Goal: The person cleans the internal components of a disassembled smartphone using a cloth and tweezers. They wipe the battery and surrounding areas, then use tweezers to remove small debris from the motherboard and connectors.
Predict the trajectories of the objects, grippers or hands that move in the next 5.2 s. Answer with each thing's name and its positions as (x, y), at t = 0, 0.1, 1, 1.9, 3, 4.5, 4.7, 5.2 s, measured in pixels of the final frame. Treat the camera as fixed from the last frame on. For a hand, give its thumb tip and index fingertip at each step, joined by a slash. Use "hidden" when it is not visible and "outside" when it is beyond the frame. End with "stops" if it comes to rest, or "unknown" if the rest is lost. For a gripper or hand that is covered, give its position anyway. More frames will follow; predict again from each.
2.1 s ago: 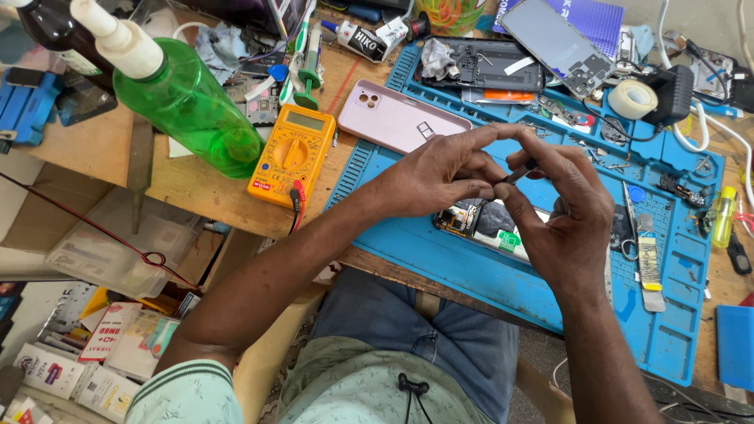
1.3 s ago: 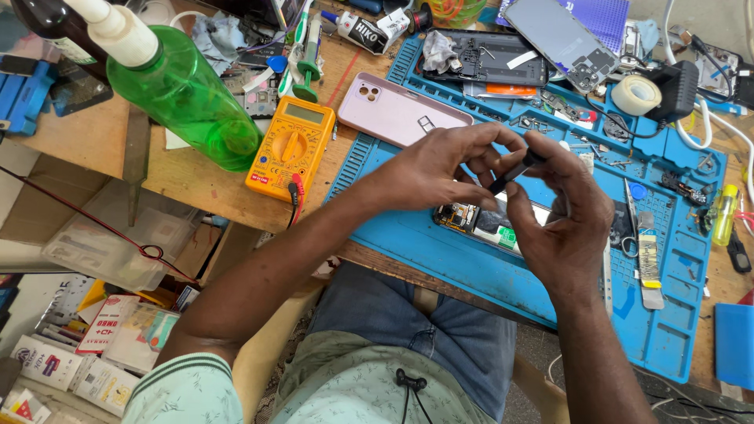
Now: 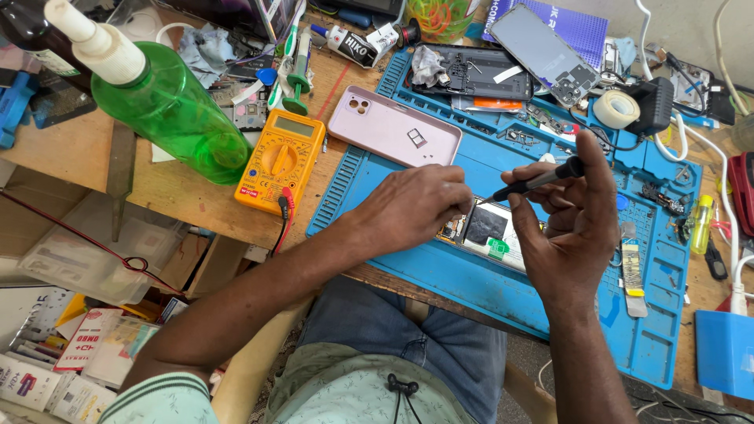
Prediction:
black and silver precision screwdriver: (537, 180) (546, 180) (556, 178) (541, 203) (527, 246) (550, 259) (551, 260) (554, 274)
left hand: (459, 214)/(460, 210) (465, 211)/(461, 209) (446, 169)/(440, 163) (443, 173)/(433, 164) (440, 262)/(468, 188) (456, 250)/(453, 224) (456, 239)/(453, 224) (442, 145)/(430, 143)
right hand: (511, 197)/(584, 144) (520, 192)/(601, 145) (530, 192)/(612, 139) (516, 208)/(573, 181) (515, 246)/(539, 245) (549, 269)/(559, 260) (550, 269)/(564, 258) (556, 278)/(568, 269)

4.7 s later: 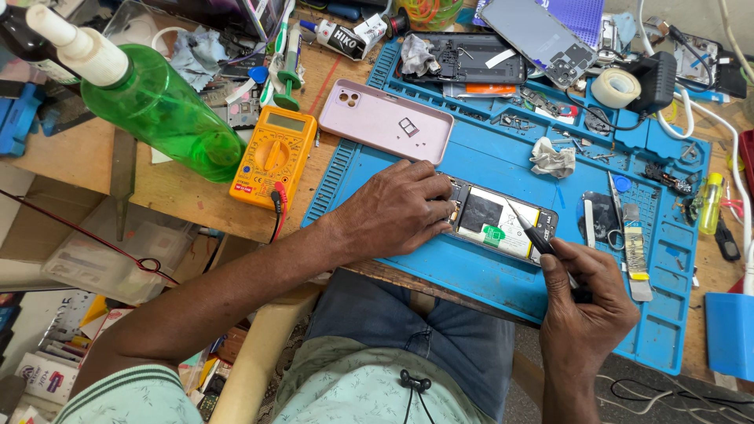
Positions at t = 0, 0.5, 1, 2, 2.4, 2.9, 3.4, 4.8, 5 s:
black and silver precision screwdriver: (545, 247) (549, 262) (548, 251) (550, 266) hidden hidden hidden hidden hidden
long silver tweezers: (589, 226) (589, 226) (589, 226) (589, 226) (589, 226) (665, 282) (485, 258) (459, 274) (472, 285)
left hand: (447, 229)/(444, 213) (431, 134)/(418, 133) (447, 221)/(450, 201) (489, 256)/(491, 200) (395, 224)/(397, 228) (434, 243)/(454, 173) stops
right hand: (544, 257)/(558, 245) (551, 266)/(563, 256) (551, 260)/(565, 250) (536, 267)/(550, 245) (589, 275)/(601, 258) (686, 301)/(694, 284) (492, 265)/(496, 241) (459, 271)/(468, 247) (470, 284)/(483, 262)

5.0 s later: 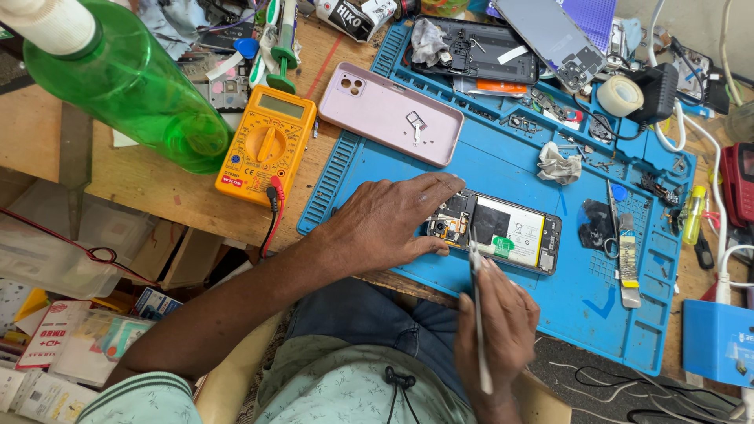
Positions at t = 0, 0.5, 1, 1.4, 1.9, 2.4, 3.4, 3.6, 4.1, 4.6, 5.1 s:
black and silver precision screwdriver: hidden (401, 217) (486, 321) (575, 187) (534, 182) (514, 178) (514, 159) (517, 166) (521, 172) (511, 171) (550, 162)
long silver tweezers: (478, 309) (623, 276) (647, 310) stops
left hand: (443, 256)/(457, 181) (372, 140)/(416, 157) (449, 240)/(466, 238) (446, 257)/(469, 170) (453, 262)/(466, 170) (464, 234)/(487, 149) (501, 200)/(520, 134) (509, 190)/(531, 137) (511, 198)/(541, 142) (497, 201)/(519, 150) (467, 197)/(472, 187)
right hand: (468, 298)/(484, 277) (600, 285)/(616, 292) (471, 327)/(491, 318) (553, 190)/(612, 146) (518, 189)/(576, 146) (504, 190)/(531, 126) (507, 176)/(543, 120) (499, 185)/(535, 133) (508, 185)/(541, 128) (505, 188)/(542, 125) (535, 177)/(614, 111)

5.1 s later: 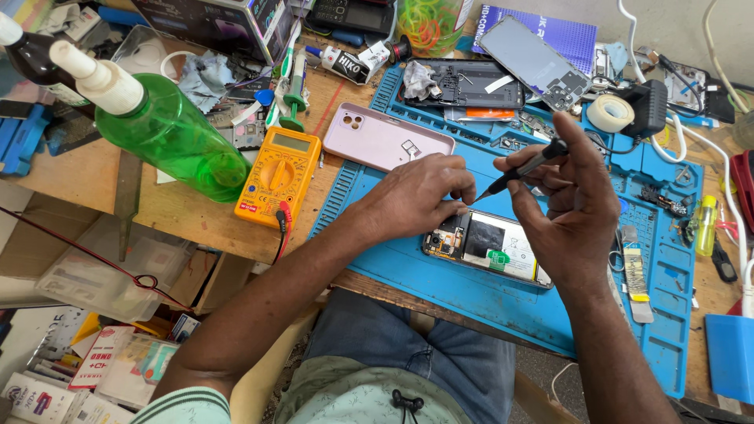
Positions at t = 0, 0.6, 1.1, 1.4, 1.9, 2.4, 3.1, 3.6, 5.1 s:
black and silver precision screwdriver: (521, 170) (498, 175) (483, 175) (487, 172) (478, 171) (488, 168) (485, 172) (502, 171) (554, 144)
left hand: (460, 210)/(463, 200) (473, 205)/(472, 190) (480, 199)/(481, 162) (483, 200)/(488, 143) (481, 200)/(501, 151) (480, 202)/(494, 148) (476, 209)/(482, 159) (452, 195)/(454, 188) (452, 205)/(453, 199)
right hand: (513, 185)/(562, 122) (485, 191)/(510, 135) (468, 195)/(487, 138) (474, 187)/(487, 136) (473, 184)/(475, 133) (484, 182)/(498, 130) (478, 194)/(496, 134) (490, 189)/(527, 119) (535, 156)/(614, 95)

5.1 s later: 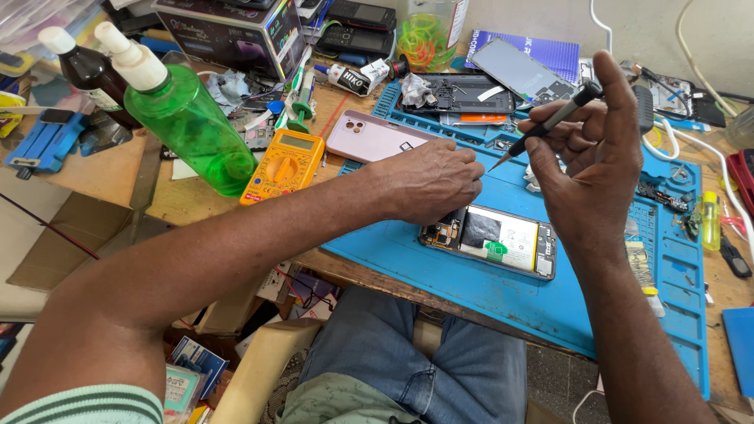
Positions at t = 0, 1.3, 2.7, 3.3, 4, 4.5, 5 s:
black and silver precision screwdriver: (548, 122) (648, 128) (506, 160) (504, 165) (509, 166) (566, 150) (608, 122)
left hand: (452, 201)/(453, 194) (436, 179)/(434, 158) (433, 250)/(437, 178) (431, 248)/(434, 177) (452, 190)/(454, 182) (462, 199)/(460, 198) (451, 216)/(452, 211)
right hand: (531, 139)/(602, 65) (636, 149)/(716, 71) (495, 171)/(525, 109) (492, 179)/(525, 117) (491, 189)/(534, 112) (539, 165)/(628, 101) (562, 149)/(659, 81)

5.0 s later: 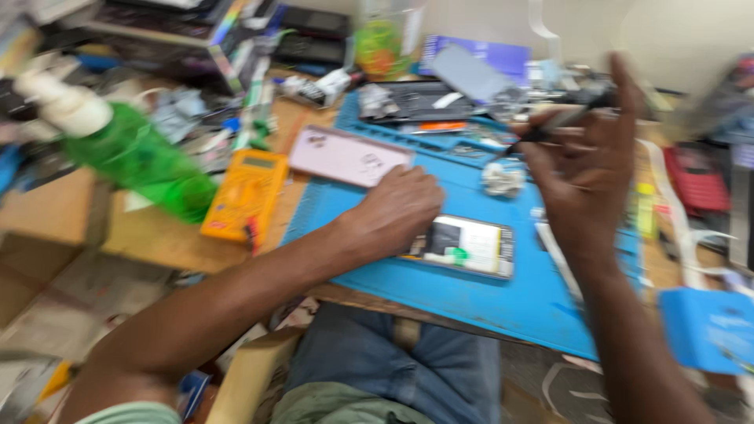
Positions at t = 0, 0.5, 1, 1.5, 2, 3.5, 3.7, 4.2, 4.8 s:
black and silver precision screwdriver: (558, 121) (536, 173) (549, 159) (518, 160) (516, 158) (412, 182) (409, 181) (393, 185) (404, 180)
left hand: (420, 219)/(420, 215) (418, 238)/(418, 225) (429, 222)/(429, 217) (417, 213)/(412, 214) (424, 218)/(419, 213) (378, 273)/(377, 197) (379, 272)/(374, 196) (384, 216)/(380, 159) (404, 207)/(396, 151)
right hand: (519, 148)/(602, 80) (510, 198)/(568, 131) (518, 179)/(601, 127) (500, 182)/(565, 127) (493, 180)/(561, 119) (404, 197)/(418, 138) (402, 200)/(413, 142) (394, 196)/(382, 153) (396, 193)/(390, 152)

